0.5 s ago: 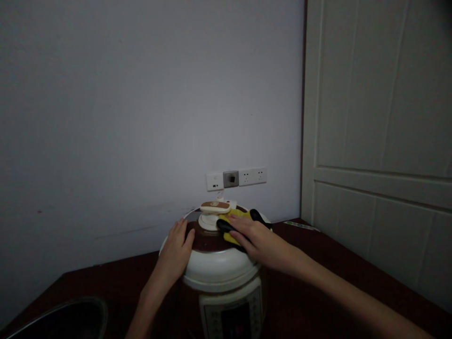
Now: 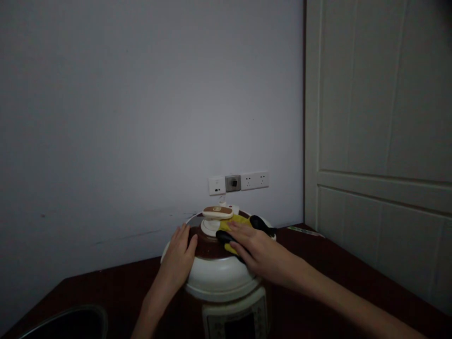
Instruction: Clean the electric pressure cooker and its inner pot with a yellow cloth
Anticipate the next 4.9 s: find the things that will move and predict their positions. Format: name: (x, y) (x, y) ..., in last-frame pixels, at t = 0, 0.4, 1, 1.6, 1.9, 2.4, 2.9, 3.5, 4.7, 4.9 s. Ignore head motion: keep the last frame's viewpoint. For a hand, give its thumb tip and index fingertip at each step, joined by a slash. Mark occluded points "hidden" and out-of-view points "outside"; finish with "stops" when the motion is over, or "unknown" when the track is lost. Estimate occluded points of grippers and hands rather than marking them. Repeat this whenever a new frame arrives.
yellow cloth with black trim: (240, 233) (225, 238) (224, 238) (232, 239) (228, 244) (236, 241) (234, 241) (194, 160) (213, 201) (217, 200)
left hand: (195, 236)/(192, 226) (190, 237)/(191, 227) (191, 238)/(190, 226) (191, 238)/(192, 226) (189, 238)/(187, 223) (262, 274)/(246, 231) (251, 268)/(248, 244) (195, 155)/(189, 157) (218, 198)/(219, 203) (222, 196)/(224, 202)
right hand: (233, 243)/(222, 229) (215, 252)/(207, 241) (213, 246)/(210, 243) (229, 248)/(218, 240) (225, 259)/(211, 241) (274, 222)/(263, 212) (266, 222)/(263, 212) (263, 226)/(259, 217) (262, 224)/(257, 214) (262, 224)/(256, 216)

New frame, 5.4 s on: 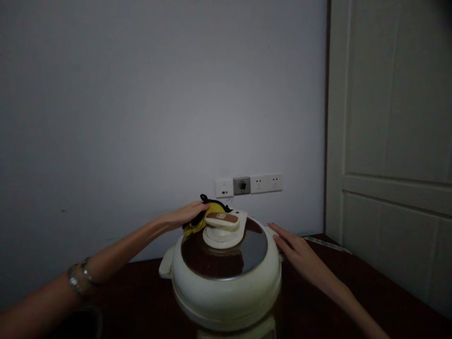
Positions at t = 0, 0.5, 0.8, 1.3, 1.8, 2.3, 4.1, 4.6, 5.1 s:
yellow cloth with black trim: (204, 215) (202, 217) (197, 225) (193, 245) (190, 236) (224, 249) (239, 199) (236, 209) (235, 197)
left hand: (213, 207)/(218, 211) (208, 208)/(213, 214) (200, 217)/(205, 220) (200, 267)/(213, 251) (201, 248)/(211, 233) (223, 257)/(234, 249) (204, 229)/(208, 217) stops
right hand: (273, 236)/(266, 225) (273, 237)/(266, 226) (273, 236)/(266, 226) (273, 236)/(266, 226) (273, 236)/(266, 226) (276, 235)/(271, 219) (252, 199)/(231, 199) (245, 219)/(225, 218) (245, 201)/(227, 195)

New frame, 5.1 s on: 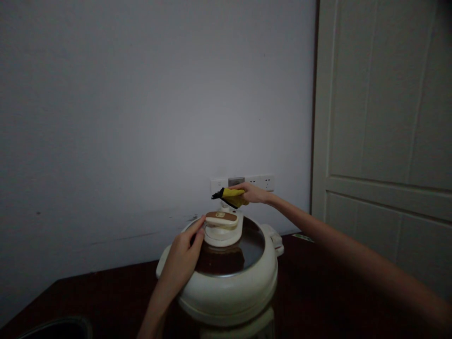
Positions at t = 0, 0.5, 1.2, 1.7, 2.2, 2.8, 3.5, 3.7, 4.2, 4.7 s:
yellow cloth with black trim: (232, 197) (241, 199) (223, 217) (209, 216) (229, 218) (220, 216) (209, 210) (217, 204) (217, 204) (221, 205)
left hand: (204, 228)/(206, 216) (202, 229)/(202, 214) (190, 231)/(193, 219) (192, 231)/(197, 219) (192, 231)/(196, 221) (192, 231)/(196, 221) (191, 231)/(194, 219) (186, 231)/(188, 219) (210, 233)/(223, 220) (207, 233)/(221, 219)
right hand: (241, 201)/(224, 194) (251, 203)/(231, 196) (223, 222)/(214, 222) (204, 221)/(201, 220) (233, 227)/(222, 220) (221, 223)/(213, 216) (206, 212)/(204, 214) (214, 202)/(208, 206) (214, 199)/(213, 206) (219, 199)/(218, 208)

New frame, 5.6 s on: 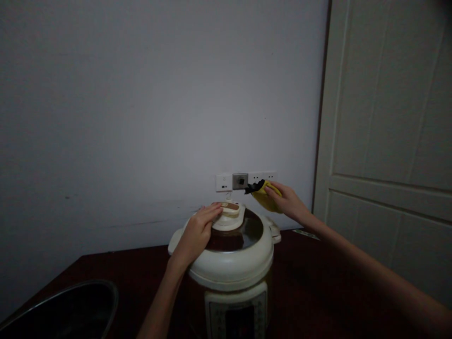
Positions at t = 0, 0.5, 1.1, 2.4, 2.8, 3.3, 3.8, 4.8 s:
yellow cloth with black trim: (264, 195) (248, 210) (245, 218) (248, 214) (259, 211) (204, 168) (212, 200) (201, 216)
left hand: (212, 219)/(227, 210) (193, 222)/(201, 203) (196, 221)/(205, 206) (199, 214)/(206, 199) (253, 196)/(249, 180) (200, 152)/(196, 156) (211, 205)/(214, 202) (190, 232)/(214, 219)
right hand: (264, 188)/(257, 186) (241, 218)/(243, 226) (242, 229)/(234, 232) (248, 211)/(237, 213) (257, 188)/(262, 186) (286, 185)/(282, 182) (266, 219)/(260, 216) (264, 229)/(257, 220)

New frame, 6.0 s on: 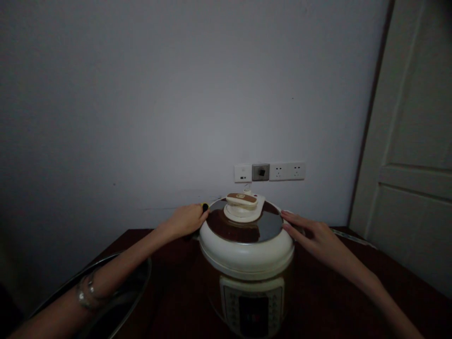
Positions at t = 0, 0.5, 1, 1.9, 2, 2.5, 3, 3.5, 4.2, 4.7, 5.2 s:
yellow cloth with black trim: (200, 210) (211, 210) (222, 226) (221, 233) (221, 232) (221, 224) (216, 223) (221, 224) (273, 192) (266, 196) (258, 191)
left hand: (211, 210)/(205, 218) (231, 210)/(226, 216) (253, 235)/(244, 221) (200, 203)/(204, 206) (199, 203)/(204, 208) (206, 209)/(211, 213) (208, 212)/(214, 213) (207, 208)/(215, 212) stops
right hand: (284, 227)/(277, 215) (285, 226)/(278, 215) (276, 216)/(267, 208) (210, 259)/(225, 218) (217, 249)/(225, 219) (227, 233)/(220, 220) (221, 231)/(211, 225) (227, 231)/(216, 223) (272, 191)/(273, 200) (257, 193)/(264, 203) (253, 192)/(253, 196)

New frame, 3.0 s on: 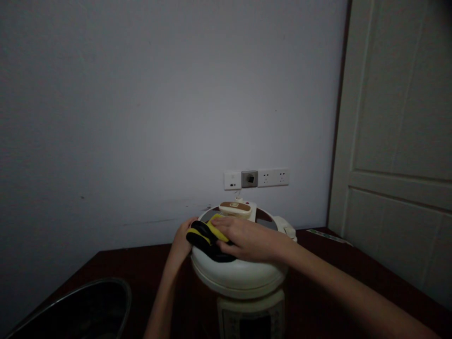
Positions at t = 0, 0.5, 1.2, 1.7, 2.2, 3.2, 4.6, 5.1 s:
yellow cloth with black trim: (211, 236) (217, 237) (264, 198) (257, 203) (249, 198) (202, 255) (214, 258) (212, 250)
left hand: (199, 224)/(206, 224) (199, 220)/(207, 223) (197, 219)/(206, 220) (198, 218)/(206, 219) (197, 218)/(206, 219) (191, 221)/(197, 218) (210, 220)/(208, 208) (253, 250)/(230, 232)
right hand: (217, 245)/(206, 239) (224, 245)/(210, 236) (263, 198)/(265, 207) (249, 200)/(256, 210) (244, 199)/(244, 204) (212, 284)/(196, 256) (216, 279)/(219, 237) (255, 275)/(245, 250)

